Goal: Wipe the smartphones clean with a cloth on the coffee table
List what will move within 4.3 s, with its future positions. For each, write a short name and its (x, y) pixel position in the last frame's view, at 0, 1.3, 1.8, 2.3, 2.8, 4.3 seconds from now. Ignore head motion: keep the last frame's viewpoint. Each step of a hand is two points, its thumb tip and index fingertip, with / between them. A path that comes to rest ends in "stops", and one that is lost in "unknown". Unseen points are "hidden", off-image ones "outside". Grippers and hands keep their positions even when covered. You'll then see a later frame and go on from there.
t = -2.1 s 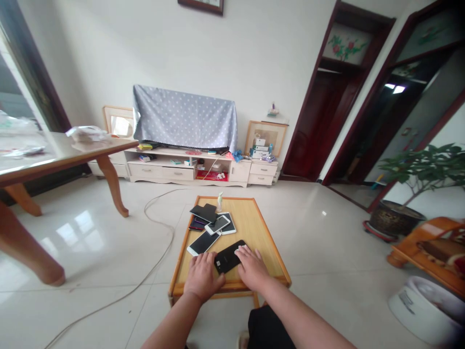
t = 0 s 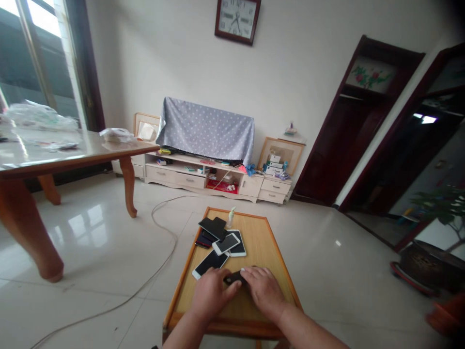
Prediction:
small white cloth: hidden (248, 277) (240, 266) (239, 258) (235, 267) (239, 284)
left hand: (237, 283)/(232, 277) (236, 265)/(246, 268) (231, 265)/(244, 266) (232, 265)/(243, 258) (222, 260)/(243, 256) (233, 264)/(239, 259)
right hand: (249, 282)/(239, 273) (255, 284)/(247, 276) (239, 291)/(236, 267) (230, 284)/(237, 255) (228, 292)/(234, 261) (222, 324)/(227, 286)

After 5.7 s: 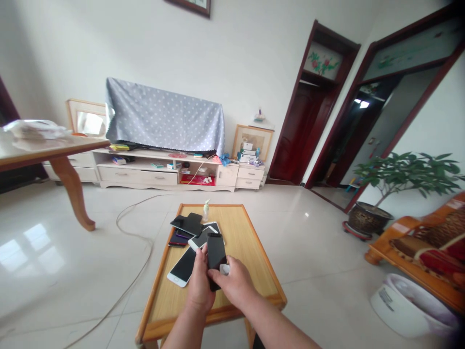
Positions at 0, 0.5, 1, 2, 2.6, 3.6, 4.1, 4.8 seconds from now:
black smartphone: (216, 258) (220, 251) (236, 226) (240, 223) (240, 225) (243, 228) stops
black smartphone with white sticker: (186, 225) (186, 225) (186, 225) (186, 225) (186, 225) (186, 225) (190, 226) (210, 261)
small white cloth: (225, 269) (225, 255) (237, 230) (241, 225) (236, 231) (194, 230) (200, 236) (219, 293)
right hand: (213, 271)/(220, 264) (216, 259)/(221, 254) (233, 235)/(237, 233) (236, 229)/(242, 228) (234, 229)/(238, 226) (187, 235)/(192, 226) (193, 227)/(195, 232) (215, 274)/(217, 269)

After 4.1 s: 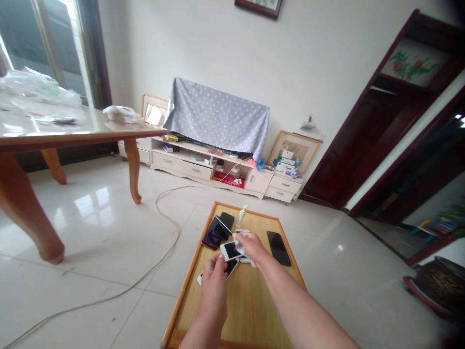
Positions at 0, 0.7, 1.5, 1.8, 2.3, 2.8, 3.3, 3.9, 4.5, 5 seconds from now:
black smartphone with white sticker: (227, 228) (256, 288) (276, 326) (279, 318) (277, 314) (277, 312) (286, 306) (278, 305) (272, 308) (274, 311)
small white cloth: (240, 245) (270, 341) (300, 333) (301, 332) (295, 332) (294, 333) (308, 326) (303, 327) (295, 326) (300, 331)
left hand: (223, 255)/(224, 255) (254, 283)/(254, 283) (258, 289)/(273, 303) (276, 319)/(260, 290) (267, 335)/(260, 297) (266, 333)/(261, 298) (278, 312)/(275, 308) (272, 328)/(257, 281) (262, 330)/(254, 289) (262, 332)/(255, 297)
right hand: (235, 234)/(235, 239) (269, 313)/(264, 301) (297, 305)/(297, 310) (299, 310)/(301, 320) (292, 305)/(289, 306) (290, 308)/(288, 301) (310, 302)/(302, 299) (299, 302)/(297, 305) (287, 303)/(288, 306) (297, 305)/(296, 306)

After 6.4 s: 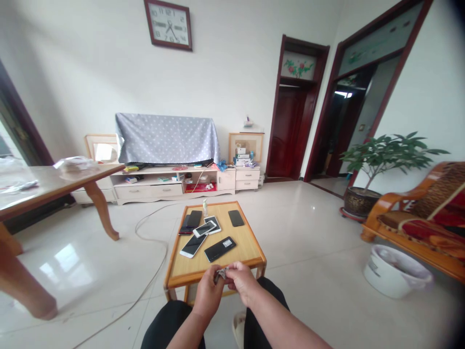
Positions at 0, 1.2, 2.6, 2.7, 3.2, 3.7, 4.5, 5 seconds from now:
small white cloth: (221, 274) (228, 241) (225, 242) (216, 247) (211, 248) (214, 241) (222, 234) (221, 235)
left hand: (223, 276)/(223, 273) (211, 258)/(209, 247) (209, 258)/(206, 241) stops
right hand: (224, 271)/(226, 269) (229, 242)/(226, 243) (222, 247)/(223, 242) (214, 254)/(213, 249) (211, 252)/(208, 248) (213, 246)/(210, 243) (219, 239)/(219, 235) (217, 239)/(217, 238)

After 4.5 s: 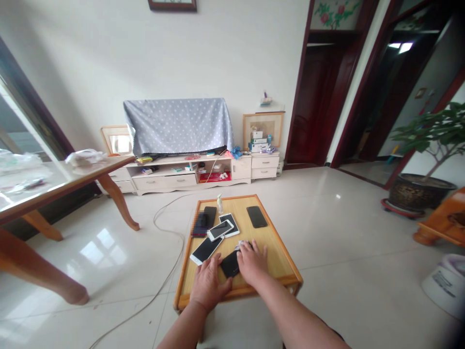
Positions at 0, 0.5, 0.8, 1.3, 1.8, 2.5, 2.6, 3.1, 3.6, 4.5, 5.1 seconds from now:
small white cloth: (242, 246) (241, 247) (227, 262) (235, 254) (240, 251) (240, 255) (229, 268) (234, 264) (234, 268) (242, 245) (244, 245)
left hand: (226, 280)/(222, 256) (226, 281)/(222, 256) (223, 280)/(223, 259) (227, 283)/(227, 264) (227, 285)/(225, 265) (227, 284)/(226, 265) (226, 285)/(227, 266) (227, 281)/(225, 261) (225, 281)/(224, 259) (226, 280)/(219, 251) (225, 279)/(221, 253)
right hand: (239, 254)/(238, 246) (237, 256)/(236, 250) (225, 275)/(222, 268) (234, 264)/(232, 254) (238, 260)/(239, 248) (232, 271)/(233, 262) (224, 284)/(223, 273) (229, 281)/(229, 269) (230, 281)/(228, 275) (236, 250)/(235, 249) (234, 257)/(235, 249)

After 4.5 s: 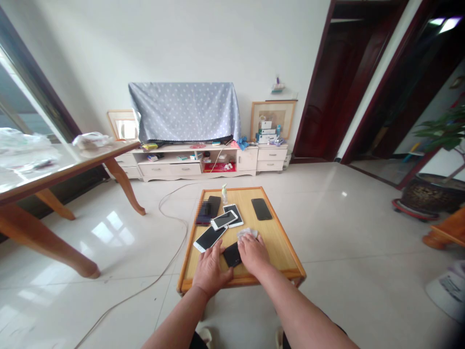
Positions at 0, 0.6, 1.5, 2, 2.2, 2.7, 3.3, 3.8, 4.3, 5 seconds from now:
small white cloth: (247, 236) (248, 237) (254, 235) (260, 242) (243, 255) (244, 251) (244, 249) (246, 244) (232, 254) (232, 243)
right hand: (240, 241)/(239, 239) (239, 247)/(239, 240) (243, 247)/(246, 238) (252, 256)/(253, 244) (237, 277)/(236, 266) (249, 254)/(244, 253) (250, 247)/(245, 249) (242, 253)/(243, 244) (232, 261)/(231, 252) (230, 251)/(227, 244)

